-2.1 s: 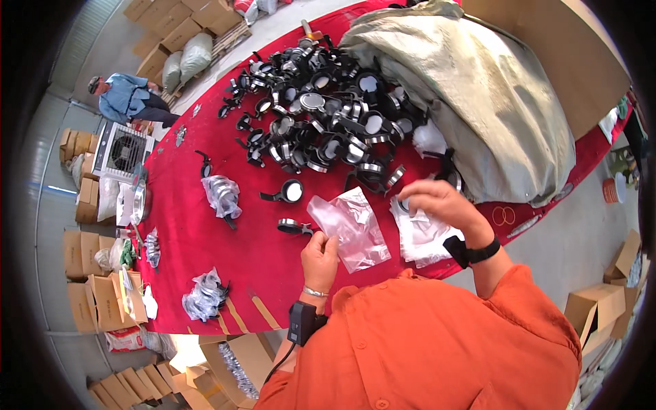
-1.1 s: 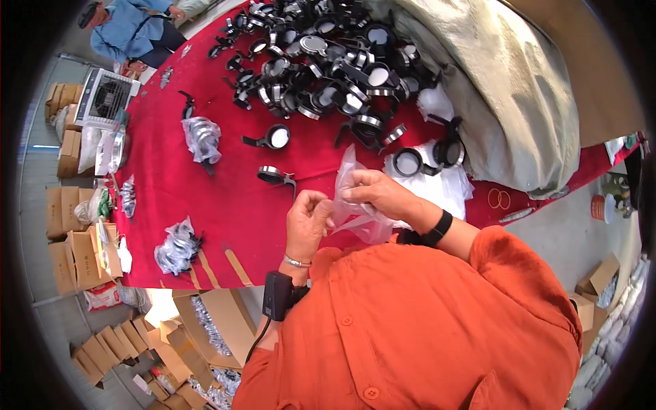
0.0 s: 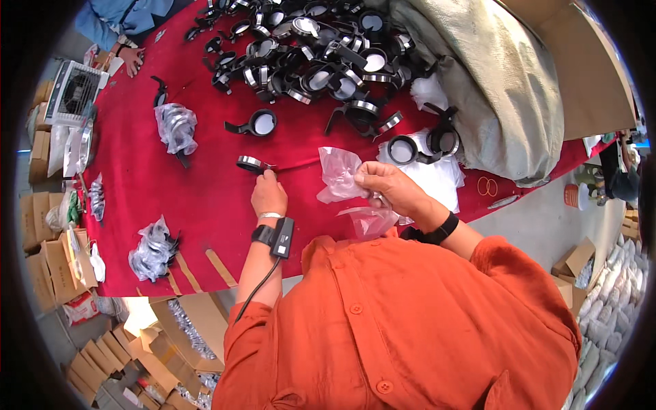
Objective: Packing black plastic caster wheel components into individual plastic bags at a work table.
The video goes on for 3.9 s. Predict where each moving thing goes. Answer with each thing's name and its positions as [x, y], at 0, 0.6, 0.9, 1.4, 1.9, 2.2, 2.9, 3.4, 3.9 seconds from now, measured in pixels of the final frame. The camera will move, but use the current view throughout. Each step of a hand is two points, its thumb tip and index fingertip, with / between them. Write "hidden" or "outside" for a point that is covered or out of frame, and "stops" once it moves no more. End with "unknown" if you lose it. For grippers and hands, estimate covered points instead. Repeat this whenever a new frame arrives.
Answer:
black round component with metal rim and handle: [250, 164] [251, 193] [236, 193] [268, 189] [263, 176] [254, 176] [260, 184] [187, 140] [184, 136]
clear plastic bag: [340, 173] [296, 183] [279, 180] [261, 171] [253, 183] [252, 182] [262, 187] [189, 143] [185, 142]
clear plastic bag: [371, 220] [330, 227] [316, 225] [314, 217] [295, 242] [287, 231] [280, 206] [318, 195] [284, 189]
left hand: [284, 182]/[272, 176] [251, 217]/[236, 194] [246, 209]/[240, 197] [262, 206]/[262, 189] [257, 191]/[254, 183] [246, 193]/[240, 187] [275, 199]/[268, 191] [187, 149]/[182, 151] [287, 189]/[287, 179]
right hand: [359, 180]/[362, 185] [320, 180]/[323, 186] [305, 176]/[308, 182] [299, 176]/[301, 180] [270, 233]/[270, 233] [269, 220]/[262, 212] [279, 185]/[278, 172] [301, 175]/[302, 173] [270, 160]/[262, 151]

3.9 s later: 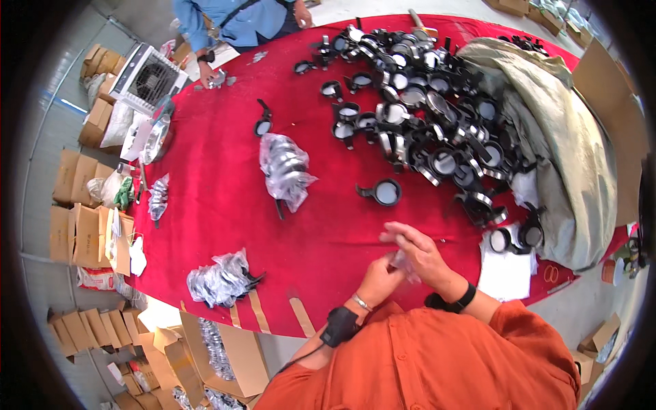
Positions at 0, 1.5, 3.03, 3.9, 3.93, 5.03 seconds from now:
black round component with metal rim and handle: [386, 192] [386, 192] [422, 240] [441, 278] [437, 278] [411, 268]
clear plastic bag: [403, 263] [449, 272] [455, 248] [455, 288] [455, 289] [428, 308]
left hand: [401, 262]/[401, 252] [402, 262]/[398, 273] [405, 250]/[404, 229] [420, 294]/[419, 283] [418, 293]/[416, 281] [402, 281]/[394, 272]
right hand: [402, 236]/[390, 224] [444, 248]/[441, 256] [444, 222]/[434, 230] [453, 257]/[448, 260] [452, 258]/[447, 260] [425, 322]/[424, 318]

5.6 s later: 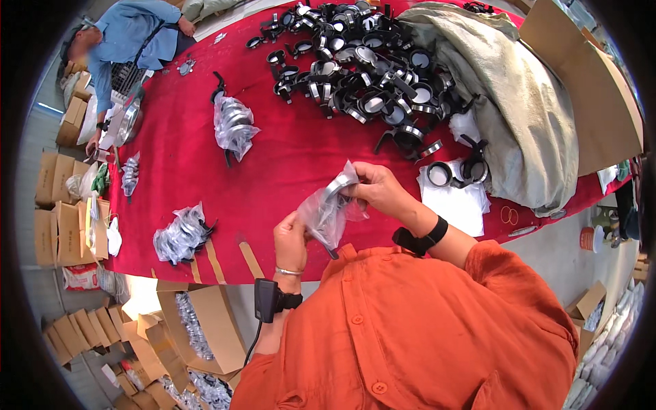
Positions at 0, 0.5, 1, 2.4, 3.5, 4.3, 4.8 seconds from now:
black round component with metal rim and handle: [339, 187] [313, 202] [242, 139] stops
clear plastic bag: [330, 208] [314, 206] [243, 141] stops
clear plastic bag: hidden hidden hidden hidden [396, 182] [404, 200] [350, 190]
clear plastic bag: hidden hidden hidden hidden [403, 200] [412, 210] [357, 201]
left hand: [301, 213]/[311, 210] [316, 215]/[313, 209] [237, 153]/[232, 152] [349, 211]/[352, 204] [338, 180]/[338, 175] [379, 185]/[379, 188] [327, 172]/[323, 178]
right hand: [344, 190]/[344, 187] [325, 207]/[327, 196] [371, 202]/[372, 199] [446, 210]/[446, 207] [418, 161]/[417, 169] [404, 174]/[408, 175] [401, 160]/[394, 149]

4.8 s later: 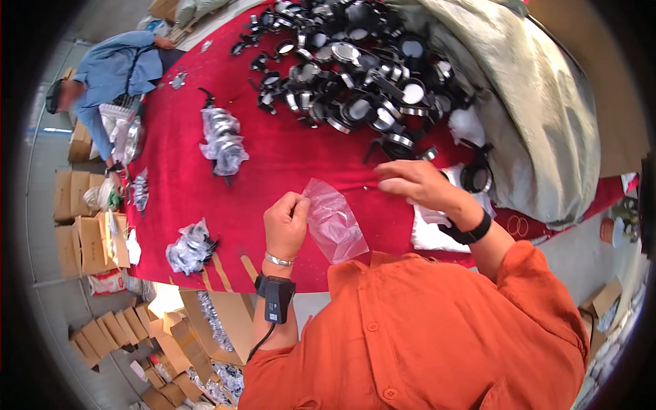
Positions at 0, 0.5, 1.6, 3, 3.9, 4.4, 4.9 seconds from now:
black round component with metal rim and handle: hidden hidden [351, 199] [379, 247] [372, 210] [357, 207] [340, 216]
clear plastic bag: [332, 218] [377, 227] [391, 182] [390, 231] [371, 218] [351, 215] [331, 228]
clear plastic bag: [339, 230] [389, 245] [429, 243] [427, 257] [410, 267] [405, 255] [401, 244]
left hand: [306, 201]/[303, 207] [366, 216]/[360, 216] [351, 195]/[353, 191] [356, 245]/[359, 221] [353, 216]/[352, 204] [341, 215]/[340, 210] [339, 228]/[339, 212]
right hand: [384, 187]/[381, 169] [358, 204]/[361, 213] [412, 202]/[412, 205] [402, 209]/[399, 212] [372, 240]/[370, 237] [358, 250]/[358, 246] [362, 214]/[359, 204]

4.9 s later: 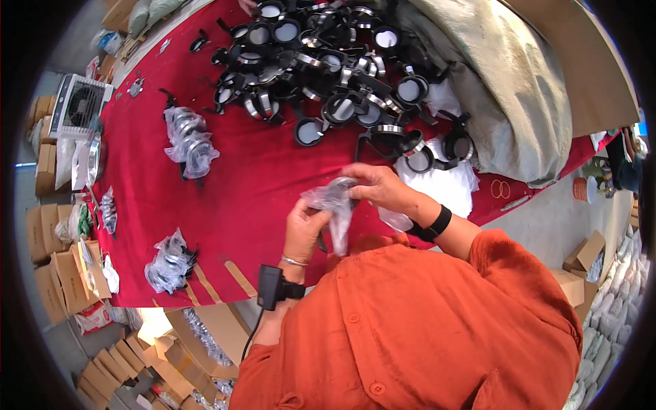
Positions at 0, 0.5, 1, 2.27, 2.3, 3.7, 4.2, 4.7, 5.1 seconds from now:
black round component with metal rim and handle: [339, 191] [322, 188] [231, 162] [198, 154] stops
black round component with metal rim and handle: [309, 131] [309, 131] [309, 131] [309, 131] [309, 131] [309, 131] [312, 131] [332, 172] [322, 174]
clear plastic bag: [333, 205] [317, 200] [232, 167] [199, 159] stops
clear plastic bag: [395, 217] [369, 224] [396, 231] [418, 216] [421, 214] [385, 197] [383, 184] [370, 162] [370, 177]
left hand: [329, 211]/[324, 195] [308, 194]/[295, 183] [228, 174]/[228, 174] [410, 210]/[408, 188] [410, 207]/[408, 192] [377, 185]/[377, 179] [317, 154]/[313, 153] [327, 179]/[327, 167] [310, 184]/[313, 172]
right hand: [351, 193]/[345, 183] [336, 191]/[337, 179] [365, 193]/[369, 182] [447, 167]/[427, 172] [448, 166]/[426, 170] [371, 172]/[383, 182] [409, 163]/[409, 166] [397, 171]/[391, 157] [391, 165]/[390, 170]

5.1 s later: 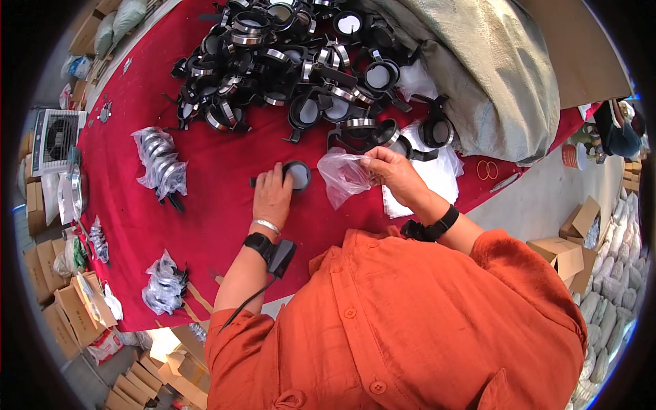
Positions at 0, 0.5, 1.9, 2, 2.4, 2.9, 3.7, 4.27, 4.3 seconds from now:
black round component with metal rim and handle: [295, 176] [320, 195] [251, 191] [242, 193] [254, 215] [254, 198] [177, 181] [178, 174] [178, 174]
clear plastic bag: [343, 175] [305, 180] [265, 192] [258, 195] [262, 220] [255, 210] [180, 183] [181, 175] [181, 175]
left hand: [284, 188]/[286, 175] [294, 204]/[285, 172] [248, 209]/[248, 209] [240, 212]/[242, 218] [252, 225]/[244, 208] [233, 236]/[230, 232] [177, 195]/[170, 196] [279, 312]/[281, 311] [294, 319]/[296, 318]
right hand: [364, 160]/[364, 165] [335, 165]/[336, 171] [302, 267]/[298, 264] [291, 254]/[289, 248] [273, 208]/[275, 209] [263, 185]/[268, 187] [308, 202]/[307, 206] [305, 210]/[304, 213] [303, 214]/[302, 217]

